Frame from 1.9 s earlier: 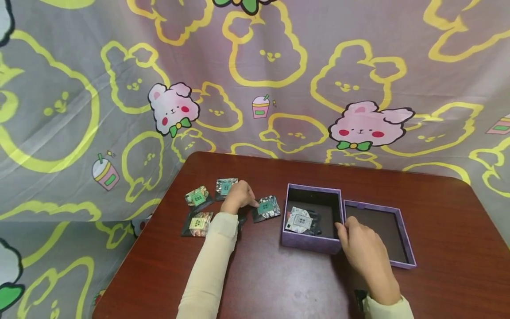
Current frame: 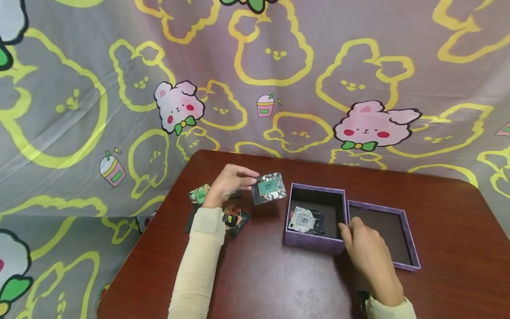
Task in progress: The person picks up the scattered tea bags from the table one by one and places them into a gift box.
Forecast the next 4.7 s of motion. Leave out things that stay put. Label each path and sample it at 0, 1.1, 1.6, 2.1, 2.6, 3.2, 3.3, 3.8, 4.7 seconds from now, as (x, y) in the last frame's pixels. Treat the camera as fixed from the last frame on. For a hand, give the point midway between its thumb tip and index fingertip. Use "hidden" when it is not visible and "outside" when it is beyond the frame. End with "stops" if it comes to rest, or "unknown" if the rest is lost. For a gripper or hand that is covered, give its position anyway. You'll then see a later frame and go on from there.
teal and white patterned tea bag: (269, 188) (302, 197) (312, 203) (311, 208) (308, 220) stops
left hand: (258, 179) (291, 185) (302, 190) (302, 194) (302, 196) (291, 193) (289, 193) (268, 192) (246, 199)

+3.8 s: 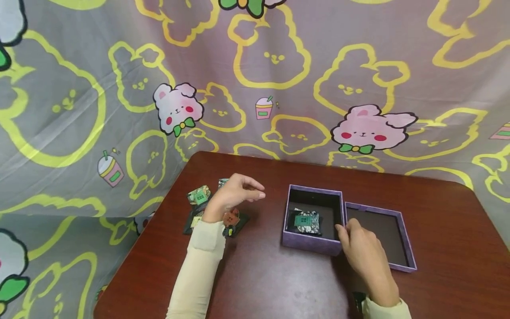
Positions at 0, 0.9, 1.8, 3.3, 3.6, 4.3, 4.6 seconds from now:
red patterned tea bag: (233, 219) (233, 219) (233, 219) (231, 215) (235, 215) (236, 212) (240, 209)
left hand: (266, 194) (244, 200) (234, 204) (229, 204) (228, 204) (230, 200) (233, 197)

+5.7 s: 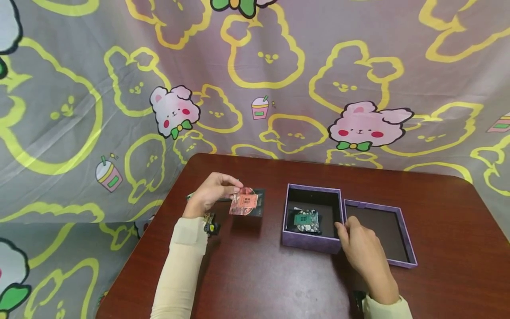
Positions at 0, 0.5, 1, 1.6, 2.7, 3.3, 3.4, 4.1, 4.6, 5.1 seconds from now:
red patterned tea bag: (246, 202) (258, 202) (266, 203) (276, 203) (304, 209) (304, 214) (302, 220) stops
left hand: (240, 189) (250, 190) (259, 190) (269, 190) (295, 195) (296, 195) (295, 195) (281, 194) (263, 190) (254, 192)

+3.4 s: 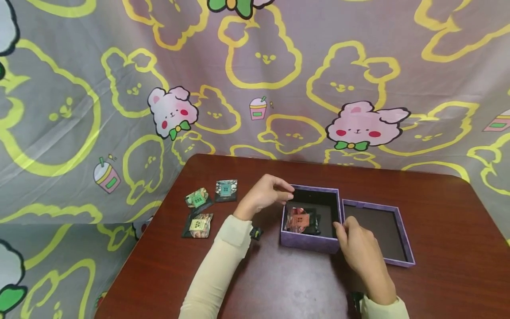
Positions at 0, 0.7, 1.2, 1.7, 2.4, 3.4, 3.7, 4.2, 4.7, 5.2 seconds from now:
left hand: (293, 195) (279, 195) (261, 191) (252, 193) (240, 194) (224, 198) (220, 201) (214, 205) (210, 208) (207, 211)

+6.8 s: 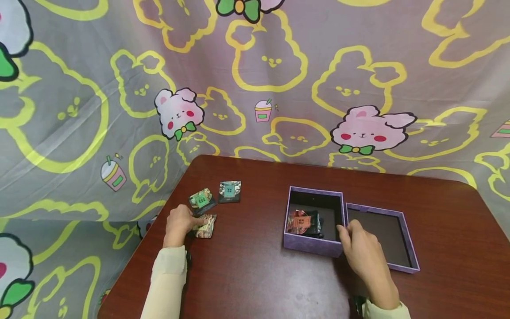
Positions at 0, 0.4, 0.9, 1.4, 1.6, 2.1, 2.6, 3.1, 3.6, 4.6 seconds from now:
yellow-label tea bag: (204, 227) (204, 227) (202, 228) (204, 219) (205, 218) (215, 213) (220, 209) (228, 208) (232, 204) (243, 202)
left hand: (198, 223) (197, 220) (193, 215) (194, 205) (196, 204) (205, 202) (209, 200) (216, 197) (219, 194) (231, 192)

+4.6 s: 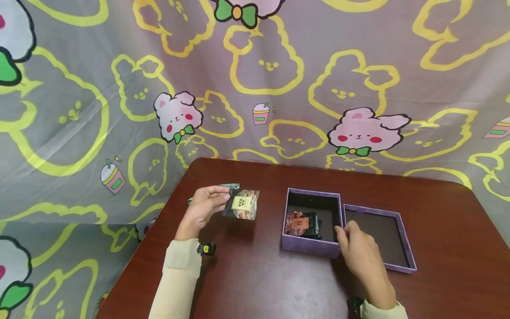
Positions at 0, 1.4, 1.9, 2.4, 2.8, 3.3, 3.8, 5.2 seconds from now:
yellow-label tea bag: (241, 204) (258, 196) (266, 199) (274, 200) (278, 200) (287, 201) (297, 203) (303, 229)
left hand: (229, 194) (245, 187) (252, 188) (260, 189) (263, 189) (272, 190) (282, 192) (279, 198)

